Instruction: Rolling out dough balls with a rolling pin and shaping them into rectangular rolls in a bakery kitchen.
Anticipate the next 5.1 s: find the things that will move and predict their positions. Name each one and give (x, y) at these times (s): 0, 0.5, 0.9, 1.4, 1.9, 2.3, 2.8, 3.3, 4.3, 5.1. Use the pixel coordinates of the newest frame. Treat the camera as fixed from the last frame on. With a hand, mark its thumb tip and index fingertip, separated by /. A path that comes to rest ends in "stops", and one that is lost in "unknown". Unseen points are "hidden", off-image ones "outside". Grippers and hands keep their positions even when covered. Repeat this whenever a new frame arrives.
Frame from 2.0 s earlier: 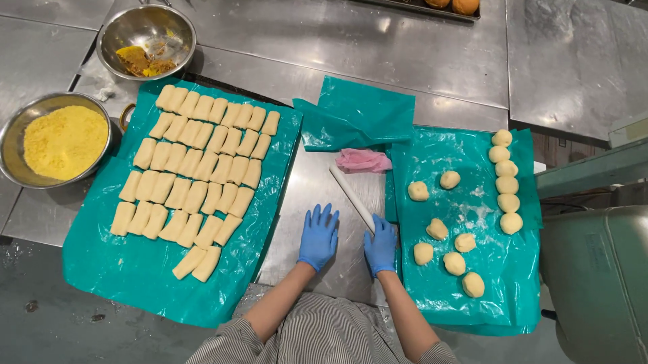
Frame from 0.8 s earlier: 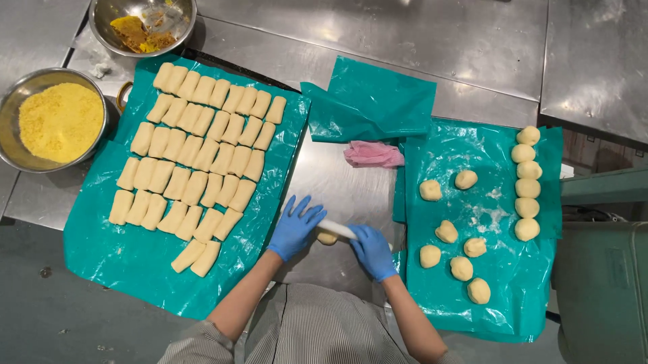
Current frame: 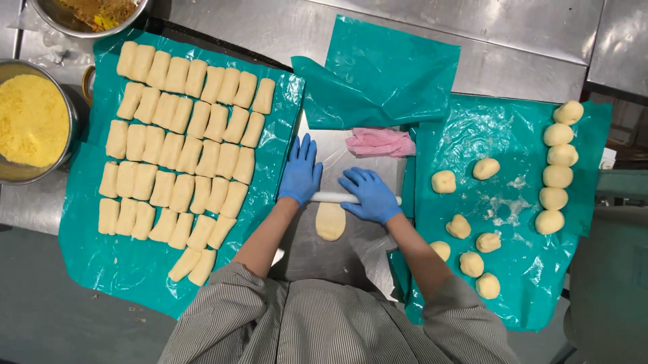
white rolling pin: (342, 198) (345, 224) (342, 246) (335, 269) (351, 195) (349, 162) stops
pale dough piece: (330, 218) (330, 218) (330, 218) (330, 218) (330, 218) (330, 234) (330, 235) (331, 231) (330, 226) (333, 237)
left hand: (321, 165)/(312, 141) (322, 188)/(312, 162) (320, 225)/(309, 198) (309, 272)/(306, 254) (329, 169)/(322, 150) (331, 223)/(335, 198) (324, 253)/(325, 229) (330, 266)/(319, 228) (327, 239)/(324, 204) (325, 249)/(321, 243)
right hand: (343, 204)/(341, 179) (363, 209)/(362, 200) (355, 245)/(368, 221) (350, 279)/(352, 267) (367, 176)/(368, 162) (337, 222)/(340, 199) (339, 248)/(339, 230) (328, 259)/(345, 229) (331, 237)/(347, 210) (328, 247)/(329, 237)

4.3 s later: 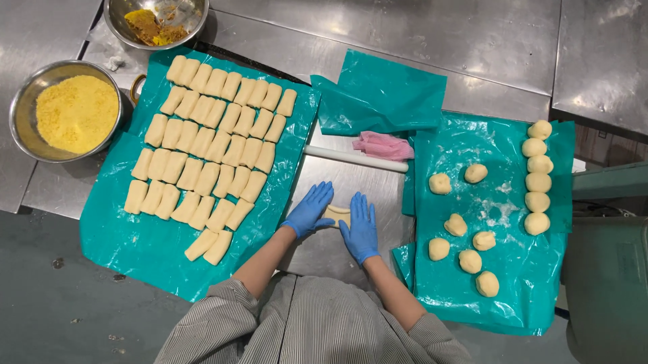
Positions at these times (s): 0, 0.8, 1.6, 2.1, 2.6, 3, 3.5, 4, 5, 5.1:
pale dough piece: (336, 216) (334, 229) (295, 237) (272, 246) (181, 214) (186, 225) (187, 232) stops
pale dough piece: (487, 284) (487, 284) (487, 284) (487, 284) (487, 284) (487, 284) (487, 284) (499, 272) hidden hidden
left hand: (334, 224)/(332, 190) (332, 232)/(329, 225) (303, 230)/(302, 220) (277, 238)/(278, 232) (181, 219)/(178, 207) (182, 224)/(181, 217) (195, 217)/(184, 206) (314, 212)/(319, 201) (356, 229)/(357, 211) (363, 237)/(369, 219)
right hand: (338, 221)/(353, 196) (335, 229)/(336, 221) (309, 242)/(306, 227) (284, 246)/(285, 226) (292, 242)/(290, 220) (321, 243)/(320, 227) (469, 240)/(475, 230) (487, 273)/(505, 266) (395, 240)/(409, 222) (391, 224)/(404, 205)

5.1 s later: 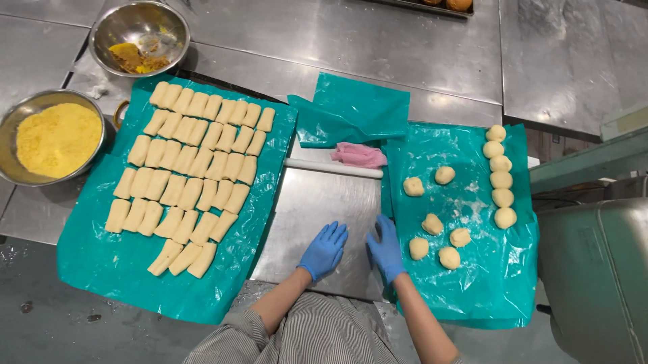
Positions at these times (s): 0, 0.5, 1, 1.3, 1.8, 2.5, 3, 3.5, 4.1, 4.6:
white rolling pin: (333, 168) (329, 180) (333, 247) (333, 219) (335, 218) (331, 248) (329, 248) (330, 172) stops
pale dough piece: hidden (335, 248) (329, 236) (329, 236) (329, 236) (329, 236) (329, 236) (326, 244) (326, 257) (329, 249)
left hand: (343, 250)/(347, 232) (331, 227)/(335, 214) (313, 254)/(312, 231) (313, 206)/(303, 184) (317, 202)/(308, 180) (311, 245)/(299, 223) (297, 268)/(308, 247) (325, 220)/(326, 211) (326, 242)/(327, 220) (332, 269)/(324, 232)
right hand: (369, 236)/(379, 216) (346, 199)/(347, 184) (347, 256)/(349, 237) (346, 211)/(353, 190) (340, 234)/(338, 220) (345, 258)/(355, 236) (350, 270)/(346, 254) (335, 216)/(334, 200) (329, 242)/(331, 222) (330, 260)/(342, 229)

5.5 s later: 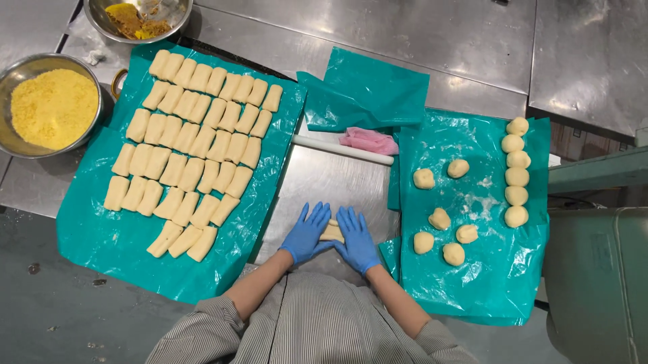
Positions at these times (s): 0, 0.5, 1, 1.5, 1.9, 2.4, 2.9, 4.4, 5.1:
pale dough piece: (332, 232) (335, 226) (332, 233) (321, 229) (293, 222) (172, 207) (158, 217) (148, 230) (148, 230)
pale dough piece: (516, 216) (516, 216) (516, 216) (516, 216) (516, 216) (516, 216) (516, 216) (521, 204) (353, 230)
left hand: (334, 239)/(325, 205) (333, 231)/(331, 219) (329, 239)/(325, 232) (319, 219)/(328, 216) (285, 217)/(287, 209) (164, 201)/(168, 194) (152, 210)/(156, 208) (314, 204)/(315, 189) (358, 246)/(360, 214)
right hand: (332, 237)/(343, 208) (332, 226)/(337, 217) (329, 237)/(331, 233) (328, 245)/(320, 234) (296, 233)/(298, 216) (303, 235)/(300, 214) (326, 237)/(324, 216) (517, 201)/(541, 196) (353, 225)/(358, 215)

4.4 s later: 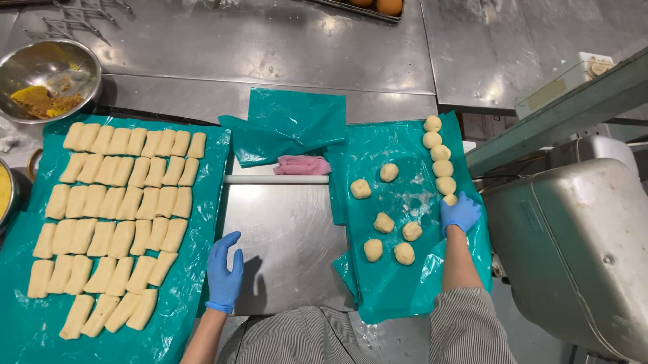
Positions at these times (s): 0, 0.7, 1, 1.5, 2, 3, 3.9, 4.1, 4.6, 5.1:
white rolling pin: (277, 179) (277, 179) (277, 179) (277, 184) (272, 231) (273, 217) (278, 273) (277, 288) (311, 243) (318, 249)
pale dough piece: (451, 200) (297, 266) (289, 259) (287, 259) (285, 260) (285, 260) (285, 260) (285, 260) (288, 274) (291, 279)
left hand: (239, 250)/(237, 235) (298, 280)/(293, 247) (292, 271)/(285, 251) (293, 265)/(289, 245) (267, 261)/(263, 240) (257, 190)/(244, 172) (266, 269)/(251, 245) (267, 301)/(259, 273) (282, 246)/(275, 224) (282, 257)/(280, 236)
right hand: (444, 198)/(462, 190) (294, 260)/(298, 249) (294, 263)/(294, 247) (292, 197)/(291, 178) (297, 245)/(296, 232) (286, 225)/(281, 211) (294, 275)/(302, 247) (302, 297)/(302, 278) (322, 268)/(330, 260) (285, 257)/(286, 234)

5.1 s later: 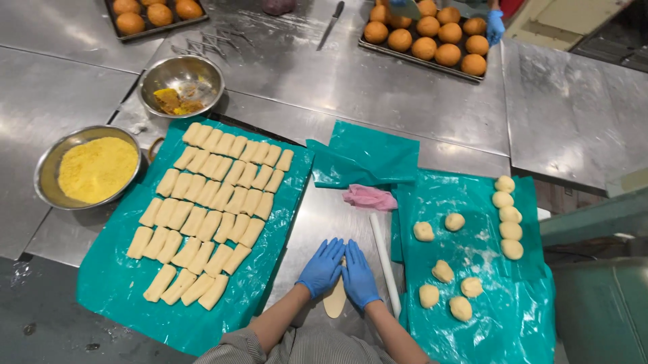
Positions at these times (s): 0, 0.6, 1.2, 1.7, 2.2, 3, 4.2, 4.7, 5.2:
pale dough piece: (335, 293) (335, 291) (336, 284) (335, 279) (336, 276) (340, 283) (158, 261) (143, 263) (143, 263)
left hand: (341, 267)/(342, 247) (332, 301)/(334, 271) (332, 311)/(331, 270) (330, 294)/(328, 260) (332, 282)/(334, 257) (333, 288)/(335, 279) (148, 265)/(149, 258) (135, 271)/(119, 262) (340, 261)/(348, 247)
right hand: (343, 268)/(348, 246) (335, 304)/(341, 276) (330, 304)/(343, 270) (335, 291)/(348, 261) (338, 283)/(345, 258) (333, 287)/(337, 280) (325, 302)/(316, 286) (404, 274)/(409, 260) (522, 237)/(537, 248)

